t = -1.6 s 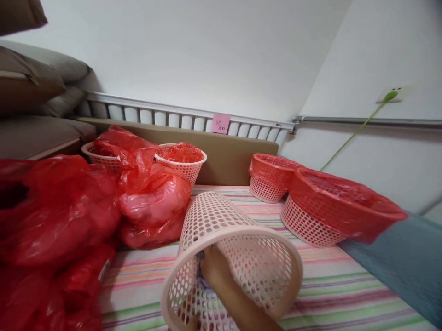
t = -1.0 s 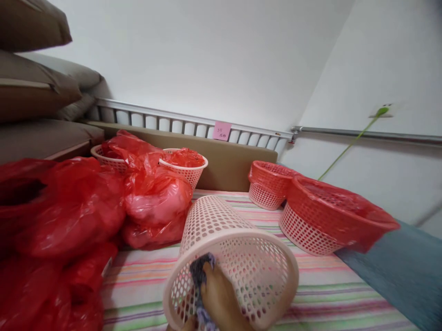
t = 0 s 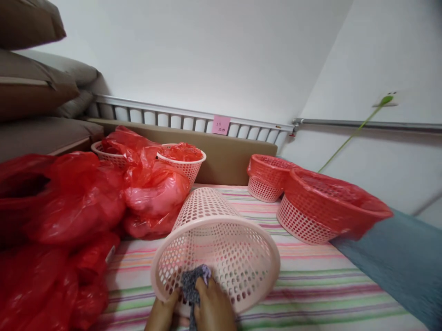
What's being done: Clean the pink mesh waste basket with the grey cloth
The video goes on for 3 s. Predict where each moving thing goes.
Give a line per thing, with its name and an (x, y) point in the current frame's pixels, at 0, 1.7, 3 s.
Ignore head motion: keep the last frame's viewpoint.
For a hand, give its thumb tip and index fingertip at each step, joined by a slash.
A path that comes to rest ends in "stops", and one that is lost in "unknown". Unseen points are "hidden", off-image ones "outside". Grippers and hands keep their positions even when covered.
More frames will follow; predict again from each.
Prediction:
pink mesh waste basket: (213, 245) (221, 259) (218, 262)
grey cloth: (193, 285) (209, 301) (201, 299)
left hand: (185, 280)/(177, 269) (194, 316)/(182, 297) (199, 325)/(190, 306)
right hand: (205, 308)/(196, 290) (225, 312)/(212, 294) (211, 300)/(200, 288)

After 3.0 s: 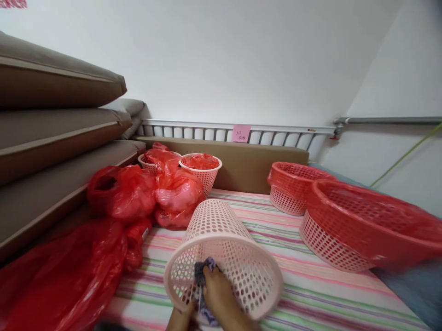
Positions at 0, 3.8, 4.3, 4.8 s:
pink mesh waste basket: (221, 256) hidden hidden (223, 266)
grey cloth: (203, 279) hidden hidden (202, 297)

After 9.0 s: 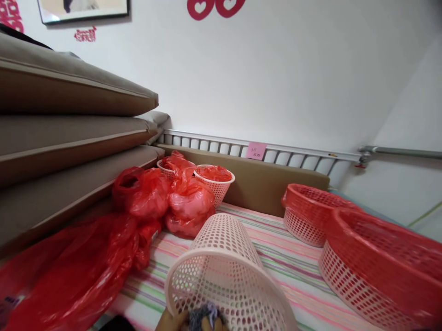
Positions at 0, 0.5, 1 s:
grey cloth: hidden (213, 267) (200, 300)

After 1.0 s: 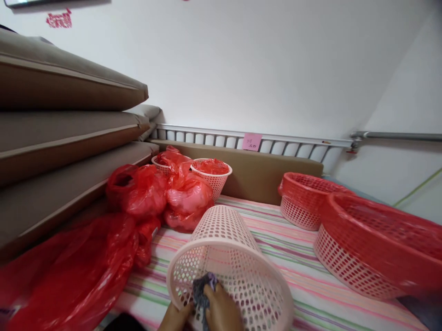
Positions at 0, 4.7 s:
grey cloth: (203, 291) (210, 254)
left hand: (196, 299)/(198, 291) (196, 301)/(196, 314)
right hand: (215, 307)/(205, 291) (215, 250)/(215, 242)

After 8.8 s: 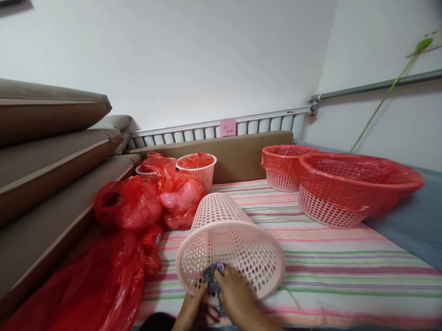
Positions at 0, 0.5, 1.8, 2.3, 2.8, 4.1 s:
grey cloth: (214, 279) (216, 282) (210, 250) (212, 286) (210, 254) (217, 256)
left hand: (207, 277)/(207, 277) (200, 279)/(198, 274) (205, 280)/(206, 281) (206, 282)/(206, 280) unknown
right hand: (226, 286)/(217, 280) (229, 290)/(221, 279) (217, 253)/(211, 244) (221, 289)/(215, 287) (217, 254)/(212, 248) (225, 256)/(219, 248)

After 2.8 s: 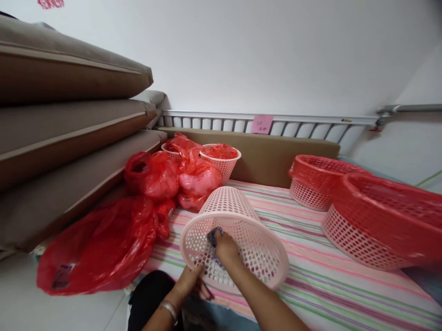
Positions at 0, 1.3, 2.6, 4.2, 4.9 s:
grey cloth: (214, 239) (221, 243) (214, 243) (210, 267) (215, 230)
right hand: (221, 241)/(217, 235) (229, 246)/(224, 237) (221, 245)/(217, 239) (220, 277)/(211, 265) (218, 227)/(216, 221)

